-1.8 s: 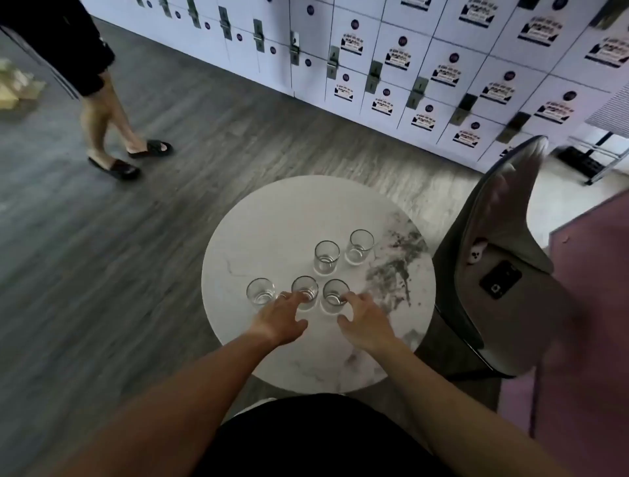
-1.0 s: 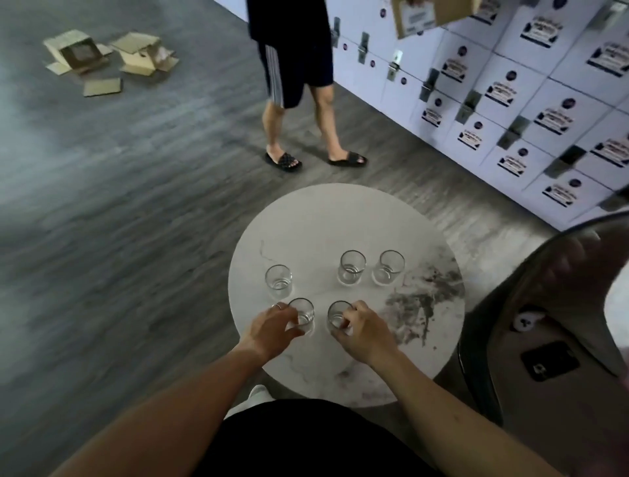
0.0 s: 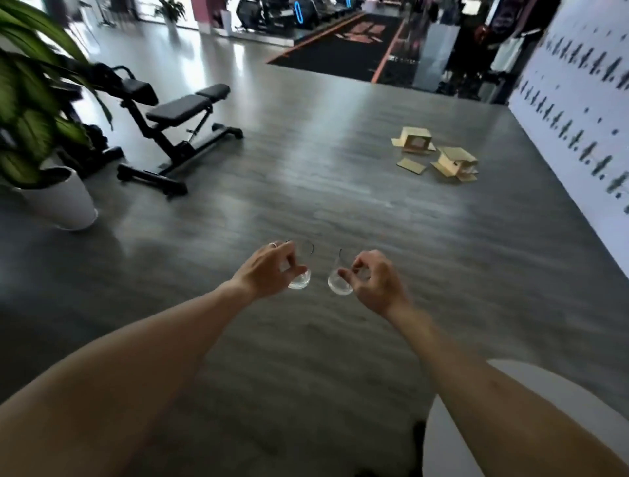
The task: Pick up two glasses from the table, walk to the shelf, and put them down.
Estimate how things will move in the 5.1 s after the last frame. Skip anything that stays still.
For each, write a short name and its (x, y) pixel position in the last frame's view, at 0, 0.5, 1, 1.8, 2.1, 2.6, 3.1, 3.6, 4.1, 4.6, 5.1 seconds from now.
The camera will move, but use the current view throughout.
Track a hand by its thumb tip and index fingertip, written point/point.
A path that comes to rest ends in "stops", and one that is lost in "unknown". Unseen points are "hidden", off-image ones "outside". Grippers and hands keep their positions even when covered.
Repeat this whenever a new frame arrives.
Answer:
clear drinking glass: (300, 266) (145, 127) (34, 73) outside outside outside outside outside outside hidden hidden
clear drinking glass: (343, 271) (212, 118) (104, 73) outside outside outside outside outside outside outside hidden
left hand: (304, 271)/(292, 267) (154, 127)/(138, 124) (48, 76)/(29, 74) outside outside outside outside outside outside unknown
right hand: (340, 274)/(354, 277) (206, 113)/(215, 116) (94, 69)/(109, 73) outside outside outside outside outside outside outside unknown

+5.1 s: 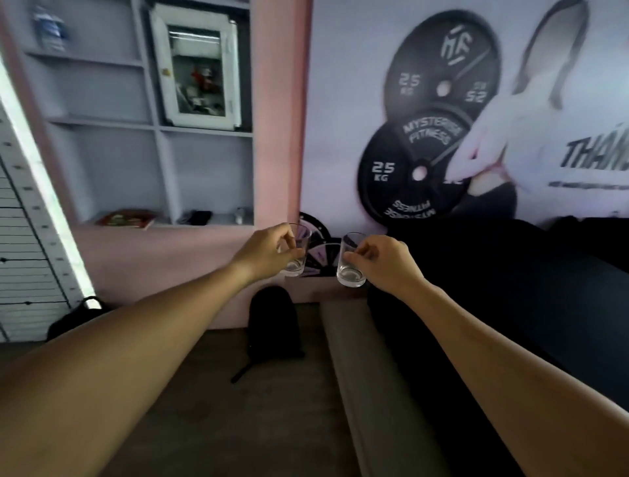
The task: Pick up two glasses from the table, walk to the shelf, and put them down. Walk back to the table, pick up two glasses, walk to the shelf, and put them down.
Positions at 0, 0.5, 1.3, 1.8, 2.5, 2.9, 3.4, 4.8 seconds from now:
clear drinking glass: (296, 250) (224, 188) (149, 138) (89, 121) (68, 101) (71, 102) (71, 101) (69, 107)
clear drinking glass: (352, 260) (262, 190) (180, 140) (120, 122) (96, 104) (93, 105) (89, 103) (84, 108)
left hand: (304, 253)/(294, 250) (231, 188)/(222, 188) (154, 139)/(146, 139) (94, 122)/(85, 121) (73, 102)/(66, 100) (76, 103)/(64, 92) (69, 108)/(63, 99) (36, 210)/(32, 211)
right hand: (345, 257)/(358, 263) (257, 190)/(265, 192) (174, 138)/(181, 141) (113, 120)/(122, 121) (91, 101)/(96, 104) (82, 99)/(96, 95) (92, 109)/(99, 101) (73, 196)/(69, 196)

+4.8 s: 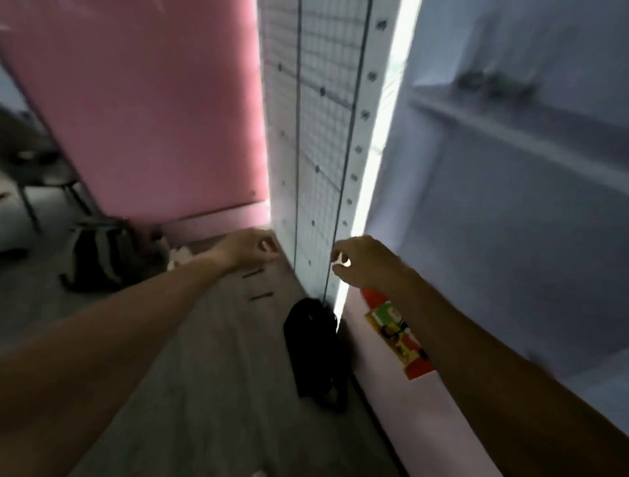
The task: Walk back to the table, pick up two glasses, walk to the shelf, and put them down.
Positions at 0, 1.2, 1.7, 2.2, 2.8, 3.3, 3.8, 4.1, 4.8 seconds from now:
left hand: (276, 260)/(276, 256) outside outside outside outside outside outside outside outside
right hand: (335, 267)/(333, 261) outside (85, 396)/(94, 404) (50, 340)/(58, 340) outside outside outside outside outside

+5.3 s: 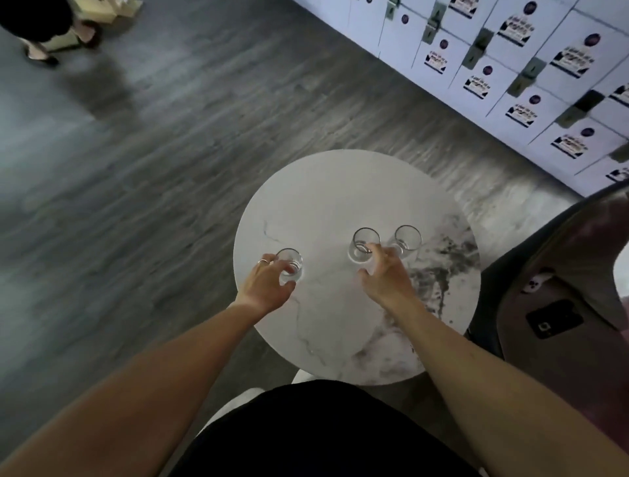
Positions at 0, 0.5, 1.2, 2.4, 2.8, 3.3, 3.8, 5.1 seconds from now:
clear drinking glass: (289, 265) (285, 269) outside hidden hidden hidden hidden hidden
clear drinking glass: (364, 245) (338, 248) (58, 163) hidden hidden hidden hidden hidden
left hand: (291, 281)/(291, 269) (286, 279)/(281, 277) outside unknown
right hand: (364, 270)/(367, 248) (336, 260)/(341, 258) (37, 171)/(58, 167) unknown

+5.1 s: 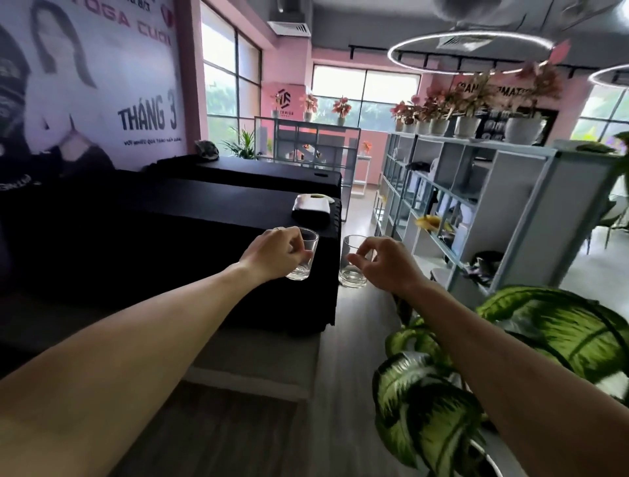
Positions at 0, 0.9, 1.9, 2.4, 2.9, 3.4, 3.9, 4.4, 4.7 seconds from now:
clear drinking glass: (303, 255) (212, 190) outside outside outside outside outside hidden hidden
clear drinking glass: (354, 262) (245, 190) (0, 176) outside outside outside outside outside hidden
left hand: (312, 254)/(298, 255) (218, 190)/(210, 190) outside outside outside outside outside unknown
right hand: (347, 258)/(357, 261) (242, 188)/(247, 191) outside/(4, 178) outside outside outside outside unknown

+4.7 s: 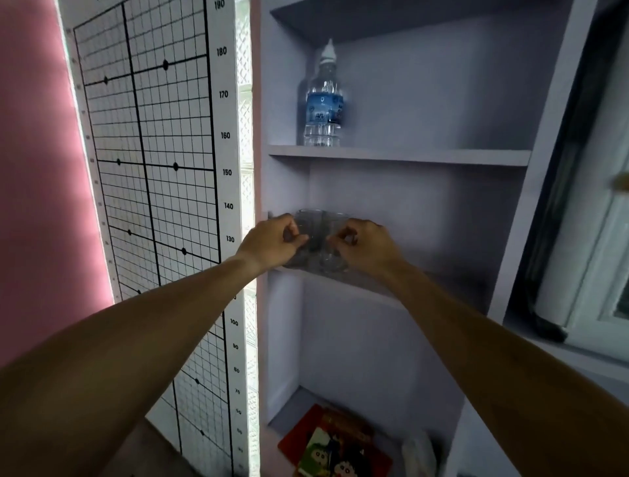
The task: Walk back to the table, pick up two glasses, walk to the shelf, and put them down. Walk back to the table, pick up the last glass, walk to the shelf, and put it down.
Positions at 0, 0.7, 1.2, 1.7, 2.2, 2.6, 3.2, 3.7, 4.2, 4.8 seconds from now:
clear drinking glass: (335, 245) (330, 241) (321, 240) (321, 230) hidden hidden hidden hidden hidden hidden
left hand: (306, 237)/(295, 238) (303, 234)/(284, 215) (288, 244)/(284, 232) (270, 260)/(263, 255) outside unknown
right hand: (329, 237)/(338, 243) (327, 237)/(346, 226) (323, 242)/(331, 242) (288, 254)/(303, 262) outside outside outside outside unknown

